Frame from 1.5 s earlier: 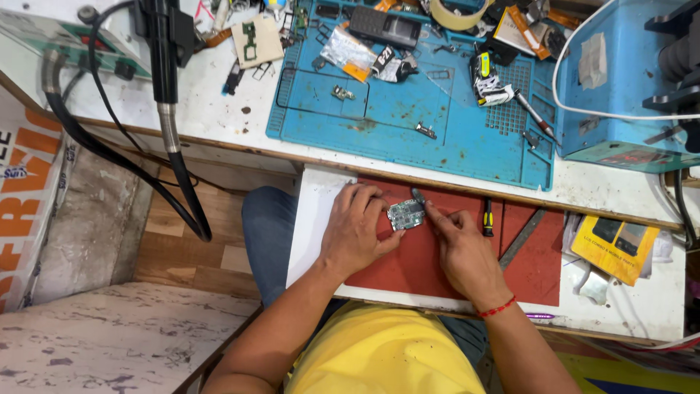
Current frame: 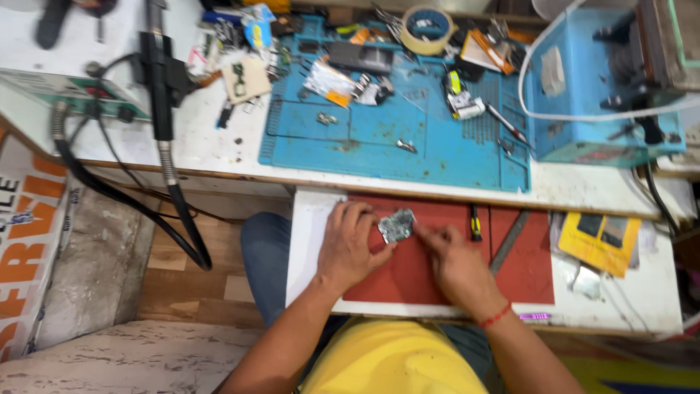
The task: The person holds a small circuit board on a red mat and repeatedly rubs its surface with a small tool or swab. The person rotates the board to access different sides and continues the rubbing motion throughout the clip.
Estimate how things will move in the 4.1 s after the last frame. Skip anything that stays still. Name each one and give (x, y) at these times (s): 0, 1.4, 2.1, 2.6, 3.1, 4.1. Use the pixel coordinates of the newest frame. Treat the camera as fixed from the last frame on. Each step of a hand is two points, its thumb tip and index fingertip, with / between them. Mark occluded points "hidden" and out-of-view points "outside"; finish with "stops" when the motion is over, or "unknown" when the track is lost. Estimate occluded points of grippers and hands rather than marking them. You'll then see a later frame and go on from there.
small cleaning brush with grey head: (406, 221) (396, 208) (399, 206) (396, 218) (401, 216) (391, 224)
right hand: (433, 253)/(414, 227) (426, 242)/(406, 215) (430, 241)/(410, 216) (427, 252)/(402, 223) (432, 249)/(411, 222) (425, 256)/(403, 230)

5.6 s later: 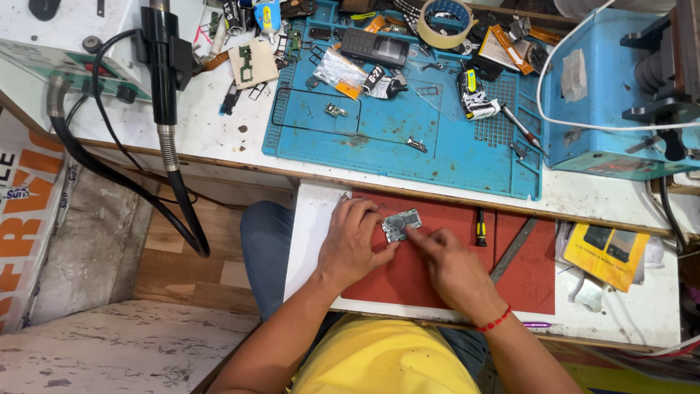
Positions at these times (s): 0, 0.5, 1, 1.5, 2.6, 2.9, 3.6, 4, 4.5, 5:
small cleaning brush with grey head: (398, 224) (396, 228) (395, 230) (394, 229) (401, 208) (396, 217) (404, 205) (397, 221) (403, 216) (409, 210)
right hand: (431, 257)/(408, 227) (432, 262)/(409, 235) (428, 264)/(405, 237) (425, 261)/(401, 233) (430, 249)/(411, 218) (430, 252)/(406, 224) (435, 242)/(415, 215) (432, 255)/(405, 226) (439, 253)/(413, 223) (439, 247)/(417, 219)

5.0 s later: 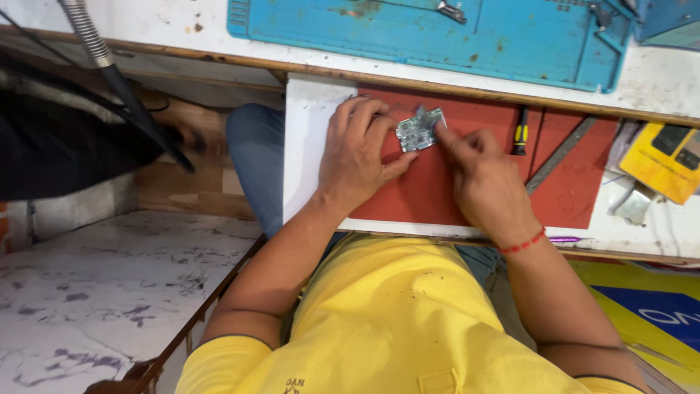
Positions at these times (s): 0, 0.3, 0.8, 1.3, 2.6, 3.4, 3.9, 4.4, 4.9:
small cleaning brush with grey head: (427, 118) (417, 120) (429, 114) (433, 116) (419, 138) (415, 139) (412, 142) (415, 135) (429, 141)
right hand: (461, 165)/(436, 130) (453, 171)/(429, 134) (458, 165)/(440, 130) (467, 163)/(448, 129) (465, 179)/(436, 144) (460, 183)/(430, 146) (453, 182)/(424, 146) (456, 185)/(430, 150) (463, 179)/(440, 144)

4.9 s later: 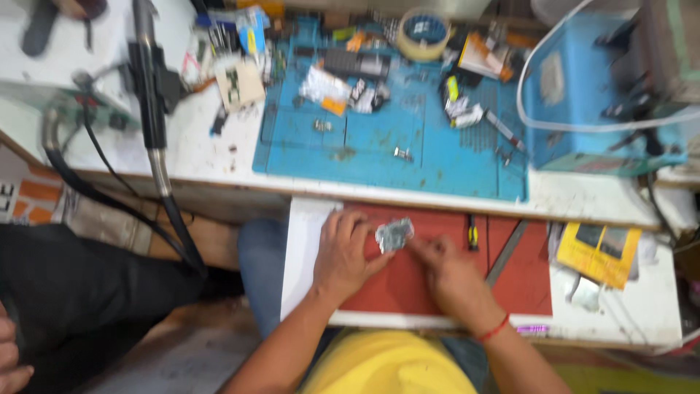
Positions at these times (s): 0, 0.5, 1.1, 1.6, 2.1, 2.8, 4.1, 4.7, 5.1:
small cleaning brush with grey head: (398, 235) (403, 224) (388, 242) (395, 239) (399, 236) (403, 230) (384, 231) (393, 225) (399, 227)
right hand: (429, 264)/(407, 237) (433, 261)/(415, 234) (424, 275)/(395, 245) (430, 272)/(406, 244) (430, 270)/(407, 239) (431, 261)/(415, 236) (418, 270)/(395, 237) (427, 260)/(402, 232) (434, 265)/(406, 235)

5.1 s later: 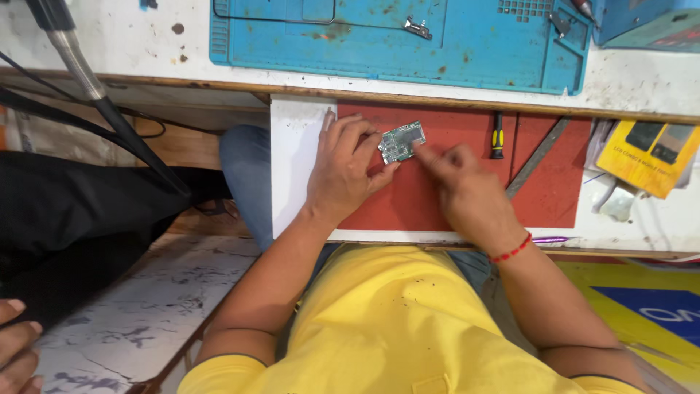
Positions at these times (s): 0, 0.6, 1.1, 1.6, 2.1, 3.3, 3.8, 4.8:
small green circuit board: (401, 142) (388, 149) (388, 147) (408, 135) (401, 145) (394, 142) (395, 142) (397, 153)
small cleaning brush with grey head: (407, 138) (403, 129) (395, 137) (400, 142) (400, 144) (386, 153) (384, 149) (411, 129)
right hand: (448, 182)/(416, 148) (436, 176)/(416, 145) (429, 171)/(408, 146) (447, 174)/(417, 145) (438, 182)/(409, 149) (432, 188)/(401, 160) (426, 185)/(395, 155) (442, 175)/(424, 142)

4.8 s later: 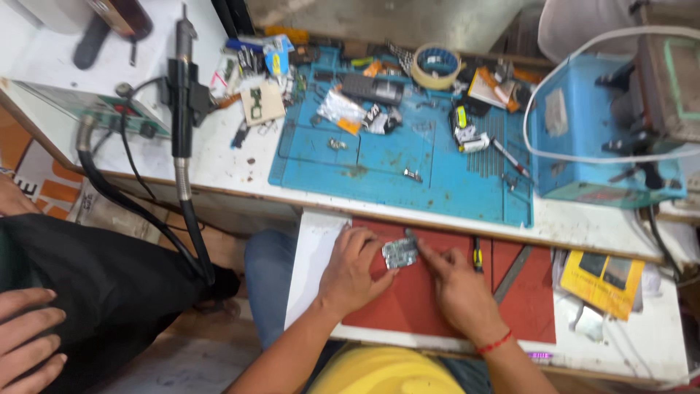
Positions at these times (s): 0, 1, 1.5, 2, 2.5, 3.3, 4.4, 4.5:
small cleaning brush with grey head: (411, 235) (404, 240) (399, 245) (397, 240) (391, 243) (405, 230) (406, 233) (392, 253)
right hand: (436, 275)/(421, 247) (427, 269)/(412, 247) (428, 278)/(407, 253) (427, 275)/(406, 248) (424, 278)/(398, 251) (430, 266)/(414, 241) (435, 271)/(417, 244) (428, 284)/(401, 254)

